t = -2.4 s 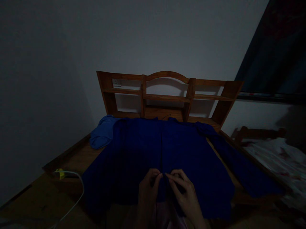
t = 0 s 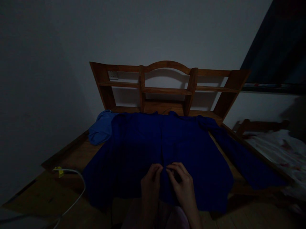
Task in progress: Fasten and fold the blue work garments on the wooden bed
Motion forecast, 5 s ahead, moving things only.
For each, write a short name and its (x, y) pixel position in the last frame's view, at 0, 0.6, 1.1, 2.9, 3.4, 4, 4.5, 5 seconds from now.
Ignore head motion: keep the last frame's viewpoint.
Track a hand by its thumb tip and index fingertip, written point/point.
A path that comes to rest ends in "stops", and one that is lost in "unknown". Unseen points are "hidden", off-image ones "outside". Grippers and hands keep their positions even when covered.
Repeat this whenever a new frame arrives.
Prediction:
right hand: (170, 171)/(167, 167) (170, 171)/(169, 171) (170, 171)/(169, 172) (176, 168)/(174, 172) (176, 169)/(174, 173) (179, 186)/(176, 179) (179, 188)/(174, 178) (180, 181)/(175, 175)

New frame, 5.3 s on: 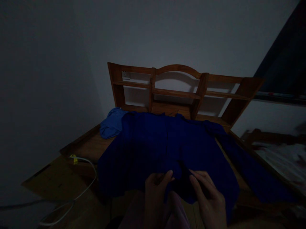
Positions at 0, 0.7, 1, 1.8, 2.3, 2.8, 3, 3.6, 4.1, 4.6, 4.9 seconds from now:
left hand: (172, 173)/(169, 175) (174, 175)/(171, 178) (176, 177)/(173, 178) (178, 179)/(180, 185) (180, 174)/(180, 182) (178, 175)/(180, 182) (177, 174)/(178, 180) (178, 174)/(177, 184) (182, 177)/(182, 182) (180, 176)/(176, 187) (180, 176)/(174, 186)
right hand: (193, 181)/(189, 172) (185, 182)/(181, 174) (185, 178)/(185, 179) (183, 178)/(183, 177) (183, 178)/(182, 178) (182, 179)/(181, 178) (181, 179)/(181, 176) (185, 173)/(183, 176) stops

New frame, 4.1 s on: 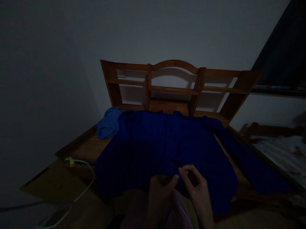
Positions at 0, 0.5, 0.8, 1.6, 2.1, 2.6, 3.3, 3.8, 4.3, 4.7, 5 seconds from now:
left hand: (180, 175)/(180, 179) (178, 174)/(175, 185) (178, 174)/(172, 184) (176, 173)/(176, 180) (175, 173)/(175, 179) (175, 172)/(176, 180) (175, 174)/(173, 176) (174, 173)/(173, 176) (174, 173)/(173, 176) (174, 173)/(172, 180) (174, 173)/(172, 181)
right hand: (182, 171)/(182, 174) (182, 173)/(182, 173) (183, 173)/(182, 173) (180, 175)/(177, 165) (179, 177)/(176, 166) (179, 177)/(177, 165) (179, 178)/(175, 166) stops

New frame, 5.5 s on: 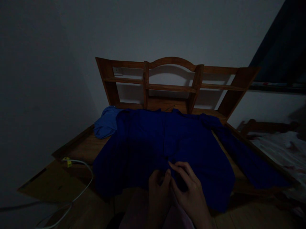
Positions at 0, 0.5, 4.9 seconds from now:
dark blue work jacket with reflective stripe: (164, 144) (164, 144) (173, 156)
left hand: (171, 174)/(170, 176) (169, 170)/(169, 180) (176, 133)/(177, 129)

